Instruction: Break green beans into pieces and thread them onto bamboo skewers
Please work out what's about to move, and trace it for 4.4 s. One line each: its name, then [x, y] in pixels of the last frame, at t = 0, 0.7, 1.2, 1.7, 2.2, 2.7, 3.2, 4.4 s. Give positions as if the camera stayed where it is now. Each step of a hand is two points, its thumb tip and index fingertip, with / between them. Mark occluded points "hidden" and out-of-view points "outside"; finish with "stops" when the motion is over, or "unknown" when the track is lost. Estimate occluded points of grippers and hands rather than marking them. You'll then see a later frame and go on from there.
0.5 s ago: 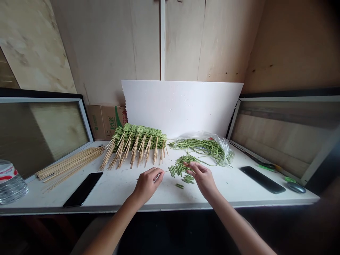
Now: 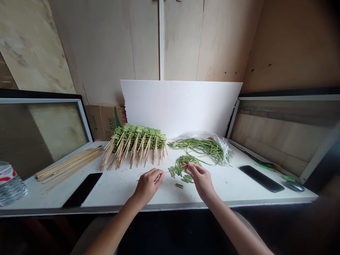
bamboo skewer with green bean pieces: [169, 171] [170, 171] [168, 169] [168, 169] [167, 169] [167, 169] [168, 170] [162, 165]
left hand: [162, 175]/[165, 177] [163, 175]/[166, 172] [160, 173]/[164, 171] [160, 173]/[164, 171] [160, 173]/[163, 171] [160, 172]/[163, 170] [160, 173]/[164, 172] [156, 168]/[159, 168]
right hand: [190, 164]/[187, 164] [185, 167]/[183, 168] [188, 164]/[186, 162] [192, 162]/[188, 161] [190, 163]/[189, 163] [191, 163]/[188, 163] [190, 164]/[188, 165] [180, 183]/[180, 184]

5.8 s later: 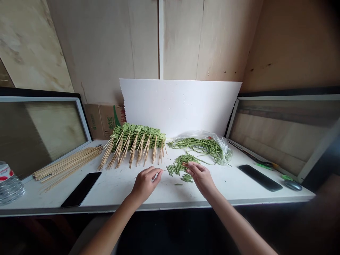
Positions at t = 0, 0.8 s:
bamboo skewer with green bean pieces: [167, 170] [161, 163]
left hand: [160, 173]/[163, 173] [155, 167]/[158, 167]
right hand: [188, 163]/[186, 165] [178, 180]/[178, 180]

